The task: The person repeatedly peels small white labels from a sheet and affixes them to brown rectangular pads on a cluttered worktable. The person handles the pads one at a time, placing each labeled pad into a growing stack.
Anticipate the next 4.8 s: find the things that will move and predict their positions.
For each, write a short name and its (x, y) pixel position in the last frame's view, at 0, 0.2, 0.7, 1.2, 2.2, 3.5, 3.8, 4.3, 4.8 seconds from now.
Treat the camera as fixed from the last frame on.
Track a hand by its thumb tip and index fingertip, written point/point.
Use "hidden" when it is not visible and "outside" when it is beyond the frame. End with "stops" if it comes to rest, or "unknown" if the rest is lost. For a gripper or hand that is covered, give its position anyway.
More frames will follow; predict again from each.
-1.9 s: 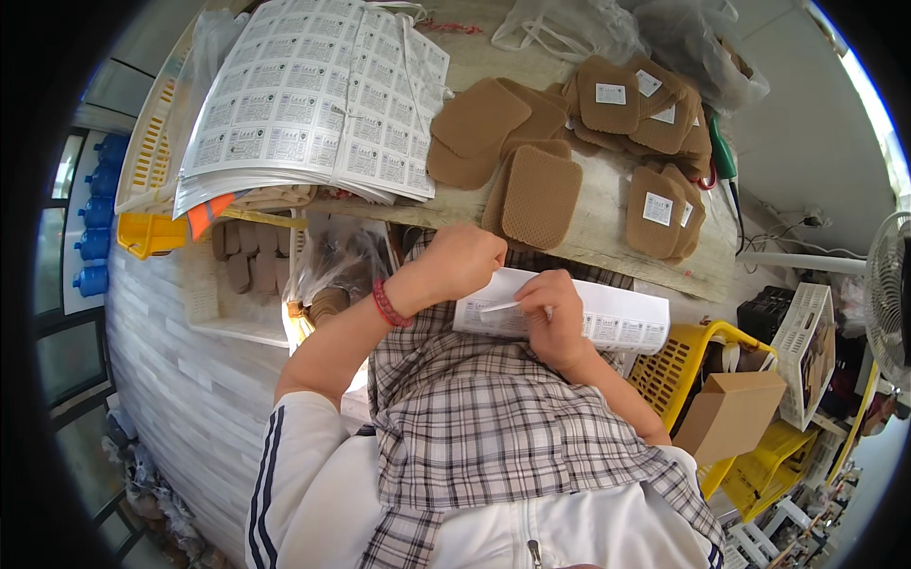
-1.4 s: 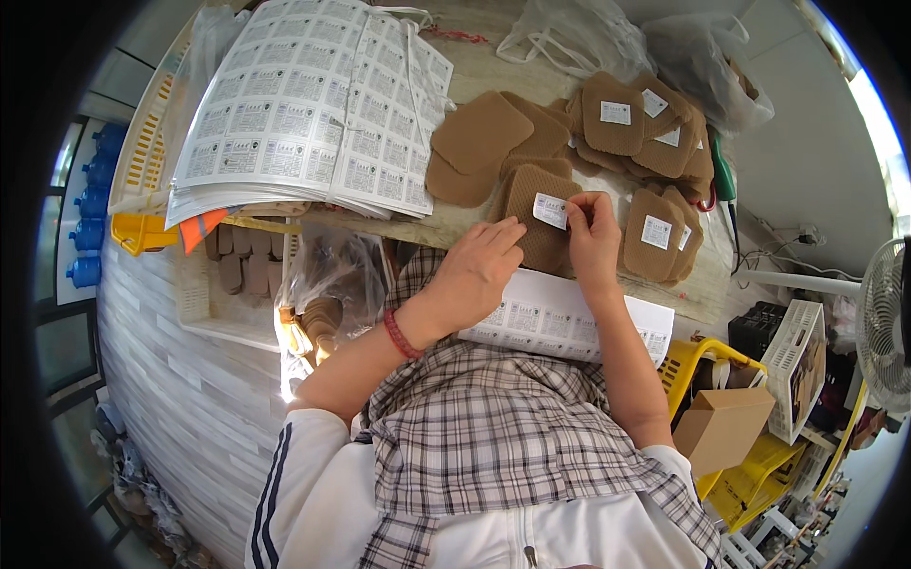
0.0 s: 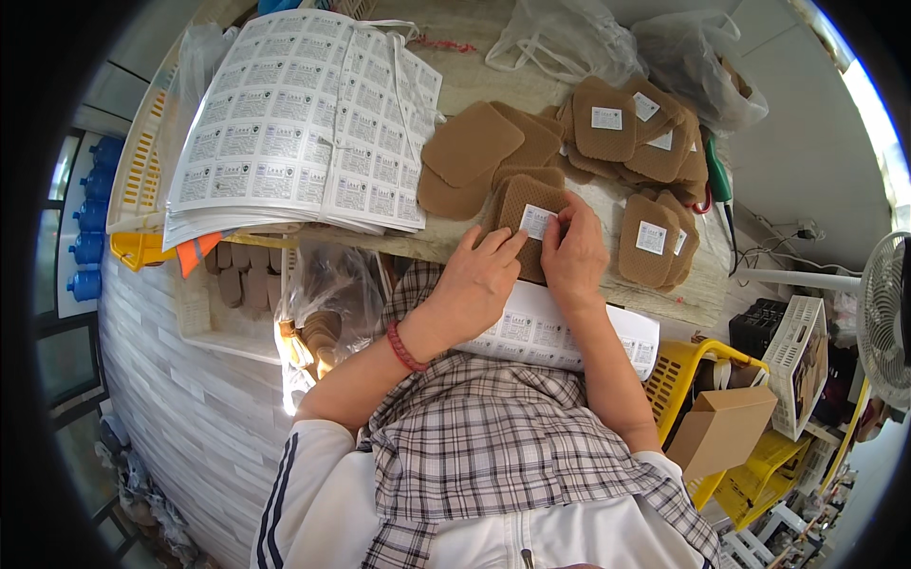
white label sheet: (549, 329) (549, 329) (549, 329) (549, 329) (503, 323) (482, 341) (485, 348) (478, 356) (440, 348)
brown rectangular pad: (532, 228) (532, 228) (532, 228) (577, 217) (644, 226) stops
small white label: (538, 222) (540, 220) (538, 217) (583, 208) (650, 222) stops
left hand: (501, 280)/(506, 270) (501, 279)/(504, 274) (501, 268)/(498, 266) (505, 267)/(499, 267) (366, 315)/(357, 290) (424, 332)/(432, 314) (501, 340)/(490, 338) (462, 342)/(439, 343) (385, 307)/(373, 309)
right hand: (555, 219)/(563, 202) (561, 215)/(568, 195) (562, 203)/(565, 204) (618, 199)/(622, 197) (610, 335)/(624, 301) (578, 349)/(589, 346) (581, 352)/(590, 345) (523, 345)/(532, 343) (506, 339)/(519, 335)

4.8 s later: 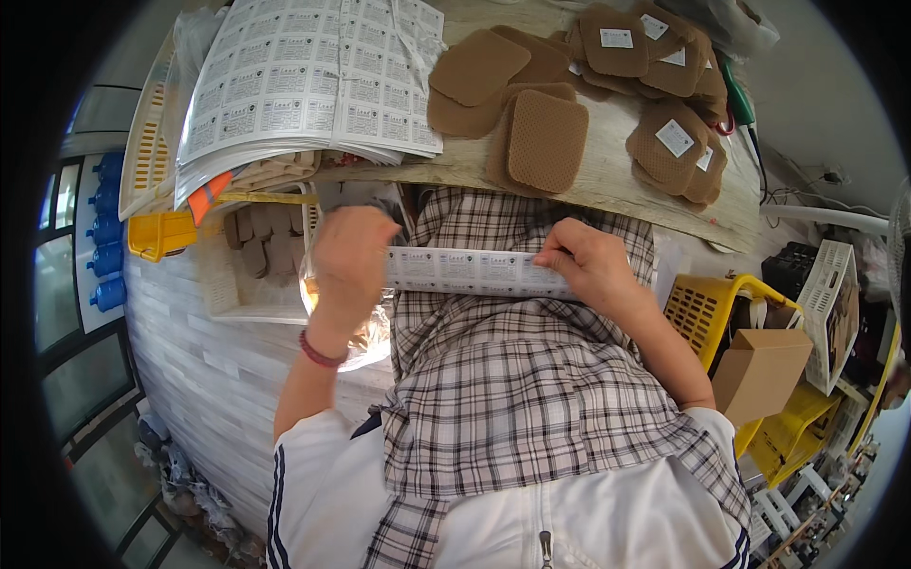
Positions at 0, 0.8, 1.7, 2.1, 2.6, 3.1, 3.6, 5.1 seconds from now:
white label sheet: (467, 272) (458, 261) (469, 249) (469, 232) stops
brown rectangular pad: (547, 142) (547, 142) (547, 142) (547, 142) (547, 142) (547, 142) (547, 142) (643, 127)
small white label: hidden hidden (566, 241) (561, 145) (555, 142) (555, 139) (552, 141) (650, 119)
left hand: (405, 233)/(393, 236) (511, 239)/(511, 232) (513, 220)/(508, 220) (539, 205)/(530, 199) (537, 203)/(530, 195) stops
right hand: (536, 259)/(549, 255) (586, 235)/(587, 226) (590, 250)/(592, 250) (582, 137)/(582, 140) (571, 131)/(572, 134) (571, 132)/(573, 134) (574, 131)/(579, 114) (678, 121)/(685, 116)

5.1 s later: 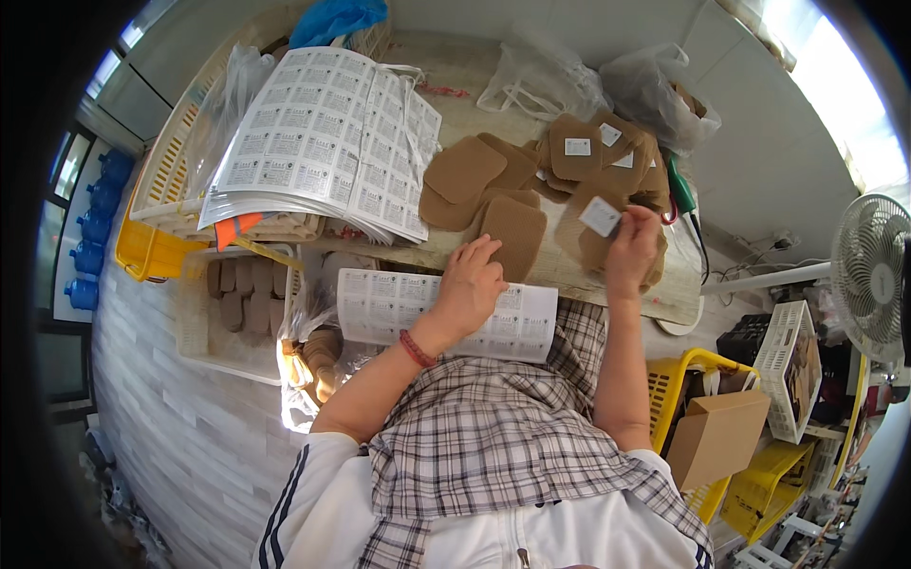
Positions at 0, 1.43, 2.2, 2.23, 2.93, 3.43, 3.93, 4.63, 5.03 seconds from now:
white label sheet: (444, 313) (452, 313) (448, 304) (448, 304) (448, 304) (448, 304) (448, 304) (469, 314) (472, 316)
brown rectangular pad: (592, 223) (615, 229) (615, 229) (615, 229) (615, 229) (615, 229) (615, 229) hidden hidden
brown rectangular pad: (511, 239) (511, 239) (511, 239) (511, 239) (511, 239) (511, 239) (519, 237) (614, 225) (614, 225)
small white label: (599, 216) (619, 224) (619, 224) (619, 224) (619, 224) (619, 224) (619, 224) hidden hidden
small white label: hidden (557, 302) (517, 240) (517, 240) (512, 240) (514, 236) (523, 230) (621, 222) (621, 222)
left hand: (503, 284)/(493, 283) (484, 290)/(483, 289) (490, 281)/(490, 281) (489, 282)/(489, 280) (489, 283)/(492, 282) (492, 278)/(491, 278) (495, 281)/(489, 281) (505, 279)/(505, 277) (483, 283)/(482, 281)
right hand: (623, 215)/(629, 211) (559, 285)/(564, 286) (528, 233)/(532, 235) (528, 233)/(532, 235) (526, 236)/(531, 231) (538, 227)/(540, 223) (550, 222)/(555, 220) (525, 287)/(526, 278) (524, 297)/(524, 296)

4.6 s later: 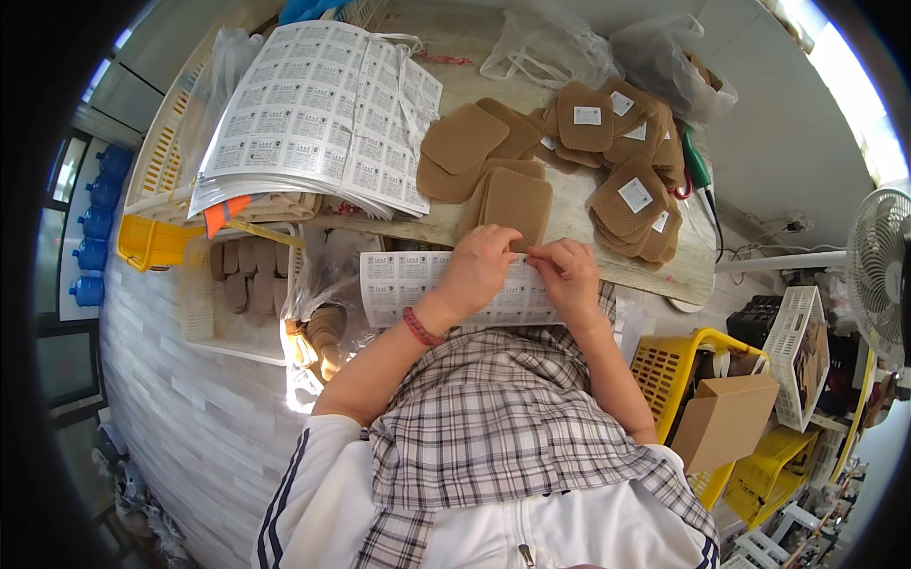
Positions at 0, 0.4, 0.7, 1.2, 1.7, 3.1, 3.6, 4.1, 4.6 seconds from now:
white label sheet: (475, 289) (478, 291) (471, 282) (475, 278) (475, 278) (475, 278) (475, 278) (504, 291) (505, 297)
brown rectangular pad: (515, 209) (515, 209) (515, 209) (515, 209) (515, 209) (515, 209) (636, 200) stops
small white label: hidden (517, 264) (557, 254) (526, 212) (526, 211) (522, 206) (645, 193) (643, 203) (643, 203)
left hand: (513, 253)/(512, 251) (490, 257)/(488, 255) (488, 254)/(487, 255) (495, 252)/(498, 247) (494, 254)/(499, 248) (499, 249)/(495, 252) (509, 250)/(507, 250) (493, 259)/(491, 254) (491, 258)/(489, 259)
right hand: (534, 261)/(535, 252) (532, 272)/(532, 271) (569, 244)/(569, 246) (542, 203)/(543, 206) (540, 204)/(542, 206) (547, 193)/(549, 193) (671, 196)/(685, 181) (535, 264)/(537, 255) (528, 278)/(531, 278)

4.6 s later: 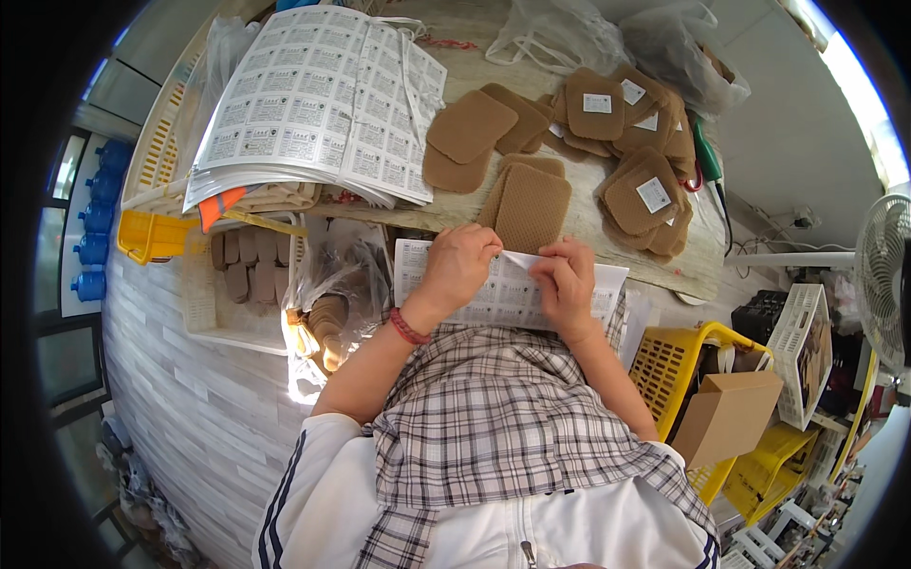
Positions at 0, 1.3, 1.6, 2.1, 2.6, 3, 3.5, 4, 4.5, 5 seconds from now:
white label sheet: (510, 289) (515, 288) (515, 288) (515, 288) (515, 288) (515, 288) (529, 291) (524, 294) (524, 291) (534, 291)
brown rectangular pad: (532, 209) (532, 209) (532, 209) (532, 209) (532, 209) (540, 204) (633, 188) stops
small white label: (521, 260) (537, 207) (536, 207) (535, 208) (534, 203) (546, 195) (641, 185) stops
small white label: hidden hidden hidden hidden hidden hidden hidden hidden (538, 276) (534, 201)
left hand: (496, 249)/(494, 250) (503, 251)/(506, 247) (504, 252)/(509, 245) (507, 251)/(509, 246) (506, 243)/(502, 246) (501, 247)/(500, 249) (516, 255)/(514, 252) (494, 255)/(491, 253) (491, 252)/(490, 251) (502, 248)/(504, 245)
right hand: (534, 269)/(537, 269) (554, 201)/(558, 203) (553, 203)/(557, 204) (566, 203)/(572, 181) (559, 195)/(560, 195) (579, 188)/(583, 185) (556, 248)/(564, 228) (529, 262)/(533, 258) (557, 256)/(559, 256) (554, 195)/(556, 196)

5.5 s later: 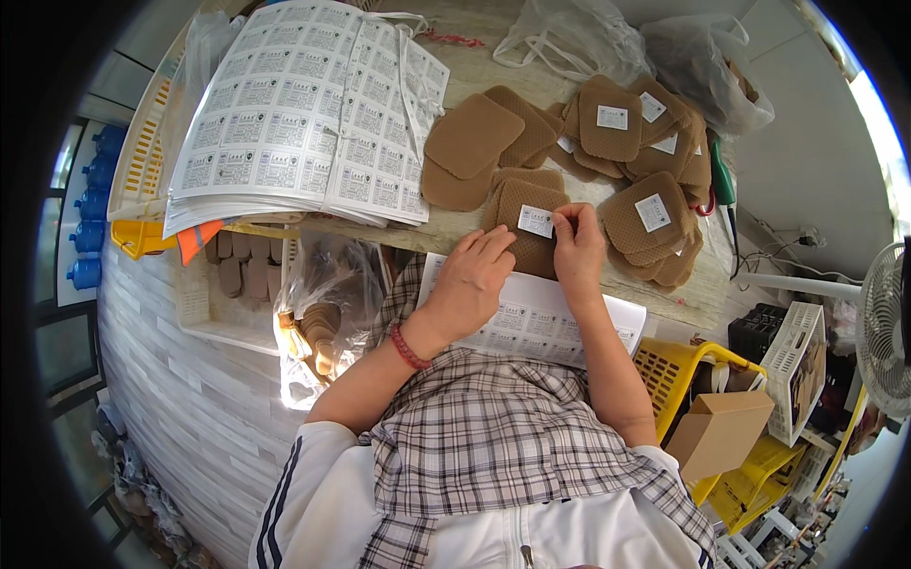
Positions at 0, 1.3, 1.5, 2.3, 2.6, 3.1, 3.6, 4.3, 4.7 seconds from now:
white label sheet: (527, 313) (527, 313) (527, 313) (527, 313) (546, 308) (535, 317) stops
brown rectangular pad: (531, 228) (531, 228) (533, 229) (654, 208) stops
small white label: (535, 220) (535, 220) (541, 218) (666, 203) stops
small white label: hidden hidden hidden hidden hidden hidden (504, 282) (539, 223) (534, 224)
left hand: (501, 271)/(502, 269) (505, 265)/(503, 264) (505, 266)/(504, 266) (507, 266)/(506, 266) (516, 271)/(514, 268) (484, 278)/(480, 272) (483, 272)/(482, 270) (495, 270)/(494, 267) (499, 267)/(496, 265)
right hand: (557, 214)/(562, 215) (561, 207)/(566, 205) (567, 209)/(574, 207) (685, 217)/(702, 204) (536, 276)/(543, 264) (519, 285)/(520, 277) (519, 292)/(520, 291) (561, 222)/(560, 226) (554, 222)/(558, 224)

